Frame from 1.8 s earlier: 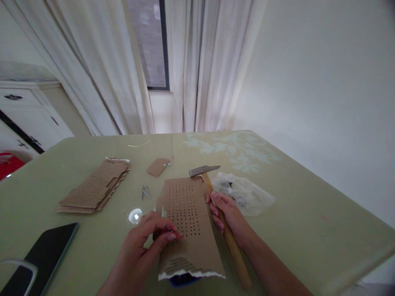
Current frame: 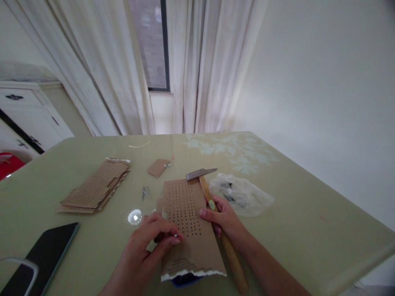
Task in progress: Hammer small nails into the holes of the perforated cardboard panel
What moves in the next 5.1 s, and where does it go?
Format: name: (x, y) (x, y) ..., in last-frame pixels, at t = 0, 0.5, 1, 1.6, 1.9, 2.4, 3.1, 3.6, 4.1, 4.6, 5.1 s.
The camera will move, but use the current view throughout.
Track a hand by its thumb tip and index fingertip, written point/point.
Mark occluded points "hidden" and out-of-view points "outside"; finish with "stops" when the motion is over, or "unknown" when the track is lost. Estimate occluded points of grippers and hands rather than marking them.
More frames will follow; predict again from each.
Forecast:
wooden-handled hammer: (217, 216) (243, 216) (244, 249) (231, 242) (228, 242) (228, 241) (229, 242) (247, 231) (235, 249) (239, 234) (233, 245)
small steel nail: (177, 237) (183, 235) (183, 236) (184, 231) (182, 230) (182, 229) (179, 230) (180, 234) stops
left hand: (173, 232)/(176, 239) (180, 234)/(181, 242) (182, 235)/(183, 245) (181, 234)/(184, 243) (179, 232)/(181, 242) (178, 232)/(180, 243) (178, 233)/(181, 243) (177, 235)/(180, 245) (177, 237)/(180, 248) (178, 238)/(180, 248) (178, 242)/(177, 250)
right hand: (199, 209)/(202, 208) (227, 217)/(237, 232) (229, 252)/(235, 259) (215, 244)/(224, 249) (211, 251)/(218, 247) (214, 242)/(219, 248) (213, 242)/(221, 252) (232, 236)/(236, 248) (225, 242)/(230, 253) (224, 239)/(227, 248) (218, 241)/(226, 256)

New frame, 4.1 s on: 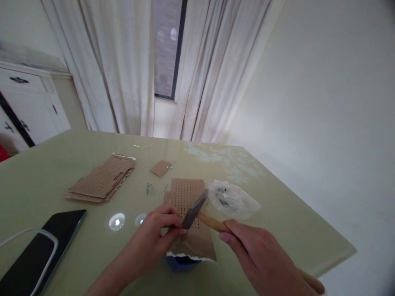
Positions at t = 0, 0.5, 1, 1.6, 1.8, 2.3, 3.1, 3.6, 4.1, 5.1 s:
wooden-handled hammer: (233, 234) (236, 224) (231, 232) (234, 236) (238, 234) (235, 240) (231, 248) (221, 224) (212, 238) (212, 230)
perforated cardboard panel: (189, 216) (189, 217) (189, 219) (190, 217) (190, 218) (189, 215) (189, 215) (187, 217) (177, 221) (173, 225)
small steel nail: (186, 225) (186, 225) (185, 225) (184, 226) (184, 226) hidden hidden (177, 215) (167, 220) hidden
left hand: (183, 227)/(185, 236) (184, 228)/(185, 237) (184, 231)/(183, 238) (185, 233)/(184, 241) (186, 232)/(184, 240) (185, 231)/(183, 242) (184, 231)/(183, 241) (181, 220)/(180, 229) (168, 227)/(168, 235) unknown
right hand: (227, 227)/(228, 239) (225, 225)/(226, 236) (221, 227)/(224, 242) (224, 238)/(222, 242) (227, 239)/(224, 237) (229, 246)/(224, 237) (225, 256)/(222, 245) (205, 227)/(212, 228) (194, 246)/(201, 242) (196, 244)/(203, 236)

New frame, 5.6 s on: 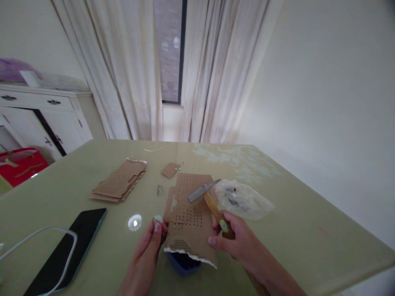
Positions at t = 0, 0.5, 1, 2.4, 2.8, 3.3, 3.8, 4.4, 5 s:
wooden-handled hammer: (223, 225) (223, 219) (225, 217) (222, 213) (222, 213) (229, 209) (239, 217) (243, 216) (239, 224)
perforated cardboard panel: (190, 216) (191, 206) (193, 202) (194, 201) (194, 201) (193, 198) (192, 194) (194, 199) (196, 198)
left hand: (159, 222)/(165, 224) (170, 212)/(173, 219) (182, 211)/(183, 213) (187, 206)/(187, 211) (188, 207)/(189, 212) (189, 206)/(190, 212) (188, 206)/(189, 213) (190, 209)/(194, 210) (190, 210)/(193, 215)
right hand: (209, 240)/(215, 230) (207, 226)/(215, 219) (208, 221)/(215, 214) (205, 211)/(214, 212) (206, 211)/(213, 212) (219, 198)/(221, 212) (220, 209)/(225, 218) (225, 211)/(228, 219) (225, 216)/(228, 225)

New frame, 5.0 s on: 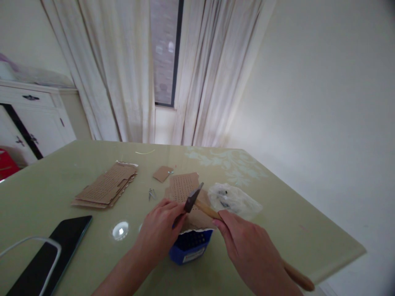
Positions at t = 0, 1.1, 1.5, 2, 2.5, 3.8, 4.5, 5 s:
wooden-handled hammer: (231, 225) (230, 229) (228, 225) (219, 204) (217, 211) (217, 216) (211, 206) (211, 206)
perforated cardboard panel: (189, 201) (189, 203) (189, 202) (190, 206) (188, 209) (189, 212) (196, 218) (205, 219)
left hand: (183, 214)/(186, 219) (188, 224)/(186, 213) (187, 226)/(185, 207) (181, 219)/(172, 192) (183, 214)/(179, 213) (175, 212)/(175, 215) (174, 212)/(177, 207) (181, 222)/(179, 205)
right hand: (218, 218)/(220, 227) (215, 223)/(217, 232) (213, 223)/(216, 232) (210, 185)/(205, 191) (204, 195)/(205, 205) (206, 205)/(204, 200) (209, 199)/(206, 195) (239, 186)/(210, 194)

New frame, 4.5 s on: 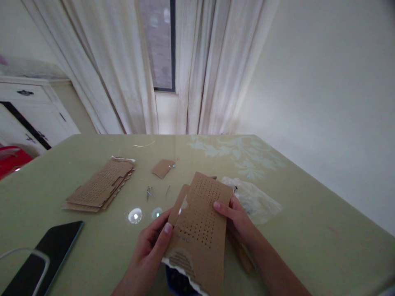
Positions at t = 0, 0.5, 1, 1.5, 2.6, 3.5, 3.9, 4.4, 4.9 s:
wooden-handled hammer: (230, 230) (230, 230) (230, 230) (230, 230) (230, 230) (230, 230) (230, 230) (230, 230) (222, 225)
perforated cardboard panel: (199, 224) (210, 226) (206, 224) (211, 239) (204, 265) (180, 257) (180, 255) (185, 269) (185, 269)
left hand: (170, 222)/(177, 211) (180, 233)/(179, 207) (183, 234)/(179, 204) (174, 230)/(177, 209) (175, 240)/(184, 226) (170, 229)/(167, 204) (158, 206)/(162, 197) (160, 217)/(169, 208) (147, 219)/(155, 217)
right hand: (215, 204)/(211, 195) (254, 186)/(217, 193) (227, 198)/(221, 182) (225, 209)/(227, 208) (226, 223)/(211, 227) (197, 250)/(201, 232) (199, 222)/(203, 226) (209, 207)/(210, 199) (215, 209)/(212, 200)

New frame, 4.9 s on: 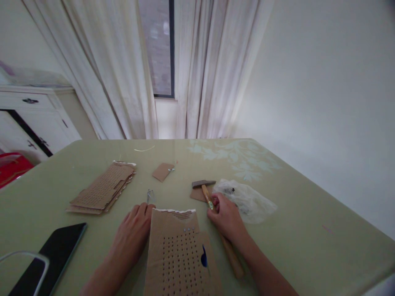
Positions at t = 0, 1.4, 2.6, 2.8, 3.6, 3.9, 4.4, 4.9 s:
wooden-handled hammer: (217, 219) (217, 216) hidden hidden hidden outside (210, 242) (210, 215)
left hand: (147, 220)/(155, 219) (180, 224)/(180, 225) (180, 223)/(185, 226) (181, 223)/(186, 227) (184, 231)/(186, 231) (189, 240)/(187, 225) (163, 220)/(168, 224) (145, 188)/(143, 193)
right hand: (213, 210)/(210, 202) (212, 209)/(210, 201) (223, 223)/(221, 224) (225, 235)/(219, 228) (224, 242)/(220, 244) (218, 248)/(217, 253) (206, 189)/(203, 191) (204, 192)/(200, 194)

